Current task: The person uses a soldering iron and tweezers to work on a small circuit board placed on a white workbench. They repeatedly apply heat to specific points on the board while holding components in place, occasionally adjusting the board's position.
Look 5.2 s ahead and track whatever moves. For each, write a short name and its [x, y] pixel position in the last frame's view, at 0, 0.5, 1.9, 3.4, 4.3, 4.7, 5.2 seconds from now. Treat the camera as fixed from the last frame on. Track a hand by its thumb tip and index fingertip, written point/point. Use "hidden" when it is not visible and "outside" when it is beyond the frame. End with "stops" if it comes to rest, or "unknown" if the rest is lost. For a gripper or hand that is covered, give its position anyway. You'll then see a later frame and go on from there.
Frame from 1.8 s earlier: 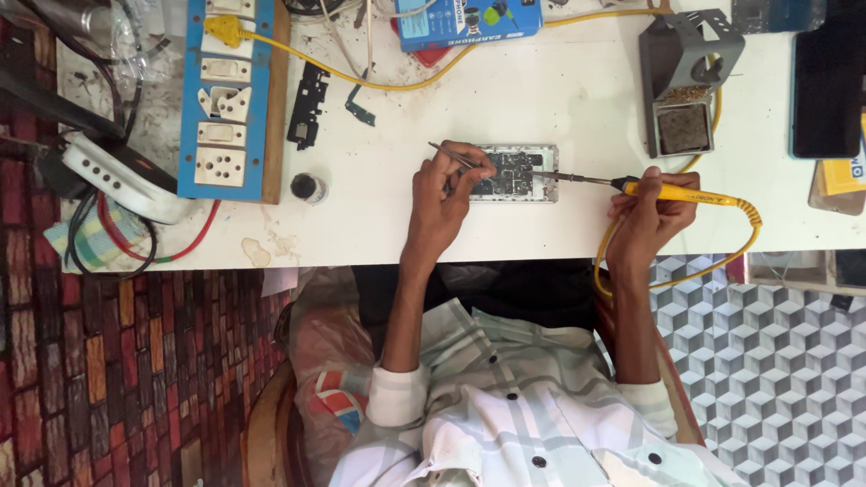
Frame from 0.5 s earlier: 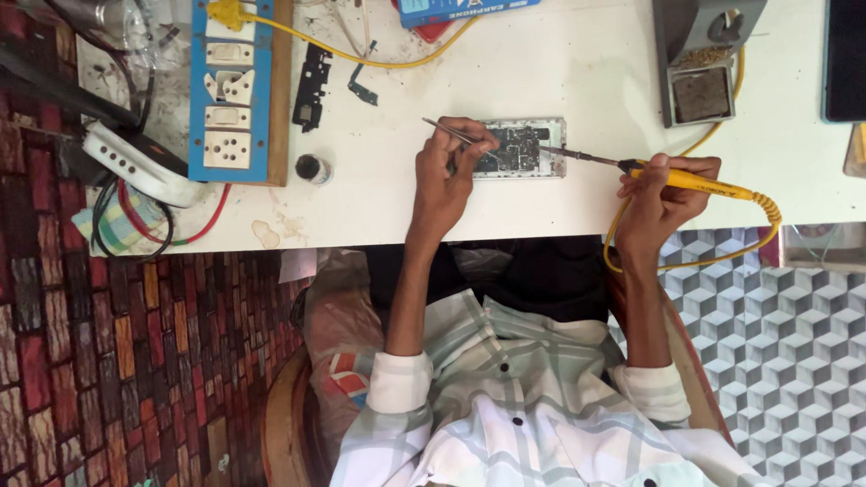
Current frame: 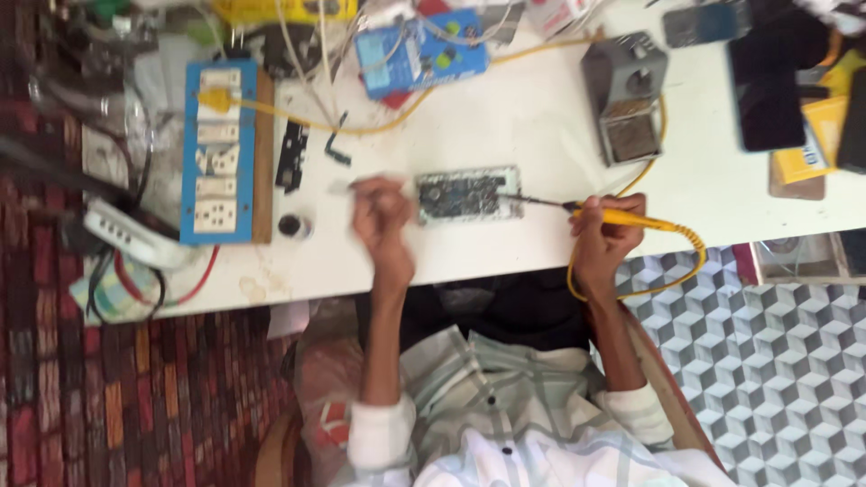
yellow soldering iron: [595, 212] [612, 210] [614, 216] [610, 212] stops
metal tweezers: [368, 189] hidden hidden hidden [411, 199] [422, 199] [430, 209]
left hand: [384, 191]/[390, 182] [100, 290]/[115, 264] [230, 251]/[252, 226] [294, 252]/[323, 224] [404, 184]/[420, 180] [426, 190]/[436, 176] [432, 198]/[447, 181]
right hand: [593, 196]/[606, 204] [608, 194]/[620, 202] [613, 201]/[619, 212] [606, 194]/[612, 205] [604, 201]/[611, 211] [602, 197]/[609, 208] [604, 194]/[610, 207]

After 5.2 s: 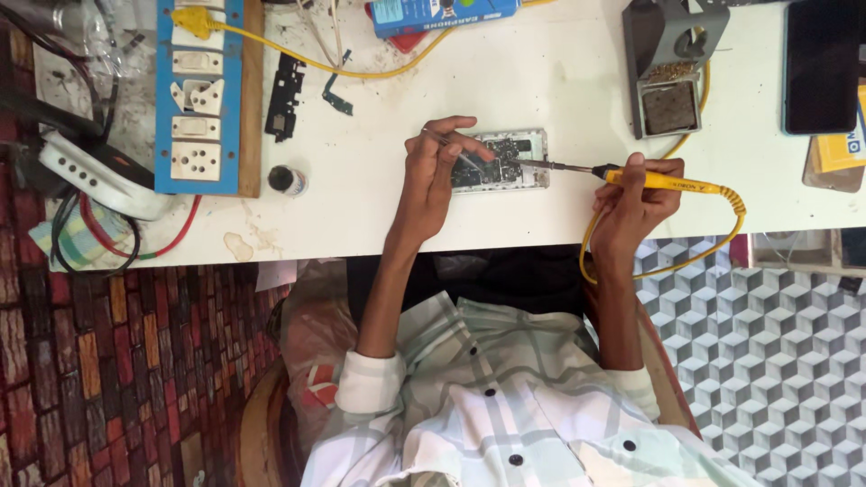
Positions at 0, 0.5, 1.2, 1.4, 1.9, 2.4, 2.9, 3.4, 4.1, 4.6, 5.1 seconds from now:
left hand: [456, 135]/[474, 119] [465, 148]/[470, 132] [458, 150]/[456, 150] [455, 149]/[447, 152] [450, 150]/[457, 129] [455, 153]/[457, 144] [455, 156]/[449, 158] [455, 158]/[450, 159] [454, 155]/[447, 156] [455, 157]/[451, 150] [452, 158]/[454, 152]

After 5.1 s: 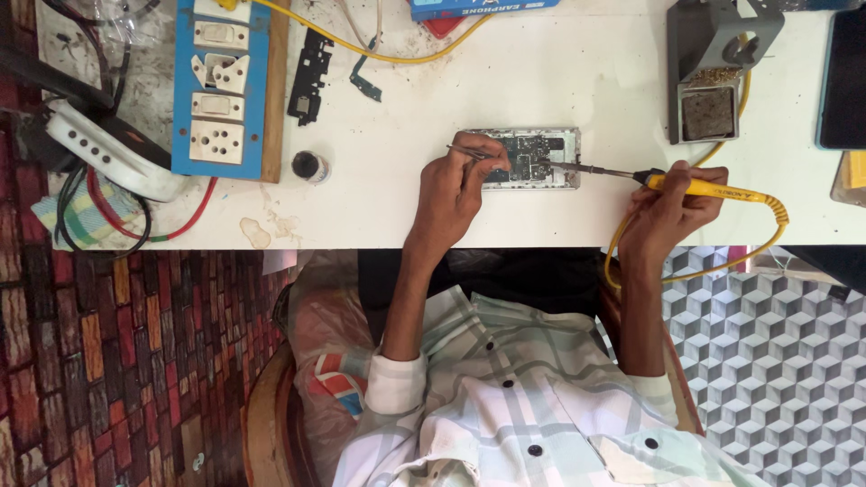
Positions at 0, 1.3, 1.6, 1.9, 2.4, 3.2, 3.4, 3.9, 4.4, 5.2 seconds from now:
yellow soldering iron: [677, 184] [681, 188] [681, 188] [679, 185] [671, 181] [681, 183] [682, 188] [704, 185] [686, 188] [674, 188]
metal tweezers: [476, 153] [469, 152] [468, 149] [465, 147] [468, 143] [467, 138] [467, 142] [460, 142] [464, 140] [468, 143]
opened phone with circuit board: [524, 158] [528, 157] [531, 158] [531, 155] [538, 153] [544, 159] [546, 164] [541, 161] [533, 159] [532, 157]
left hand: [486, 158]/[489, 151] [482, 157]/[492, 147] [486, 154]/[491, 144] [487, 154]/[491, 143] [489, 149]/[494, 141] [493, 148]/[495, 141] [492, 148]/[492, 140] [487, 146]/[487, 137] [486, 149]/[490, 137] [487, 142]/[485, 129]
right hand: [684, 161]/[682, 177] [691, 165]/[687, 184] [693, 166]/[689, 183] [691, 163]/[686, 180] [680, 161]/[681, 176] [691, 162]/[688, 178] [692, 165]/[689, 180] [722, 169]/[712, 175] [696, 172]/[698, 183] [683, 165]/[690, 180]

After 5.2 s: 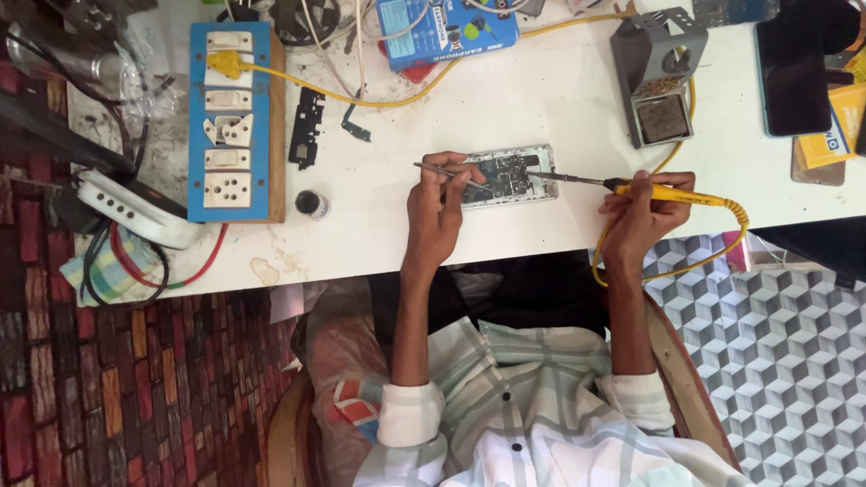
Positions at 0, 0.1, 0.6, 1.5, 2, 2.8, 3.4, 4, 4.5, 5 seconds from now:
metal tweezers: [448, 173] [446, 175] [457, 177] [454, 155] [444, 157] [458, 177] [458, 178] [457, 175] stops
left hand: [465, 170]/[461, 159] [464, 171]/[461, 158] [470, 178]/[476, 169] [453, 146]/[465, 139] [437, 142]/[451, 135] [463, 170]/[476, 167] [469, 174]/[479, 175] [472, 173]/[482, 176] [471, 173]/[481, 175] [479, 172]/[481, 168]

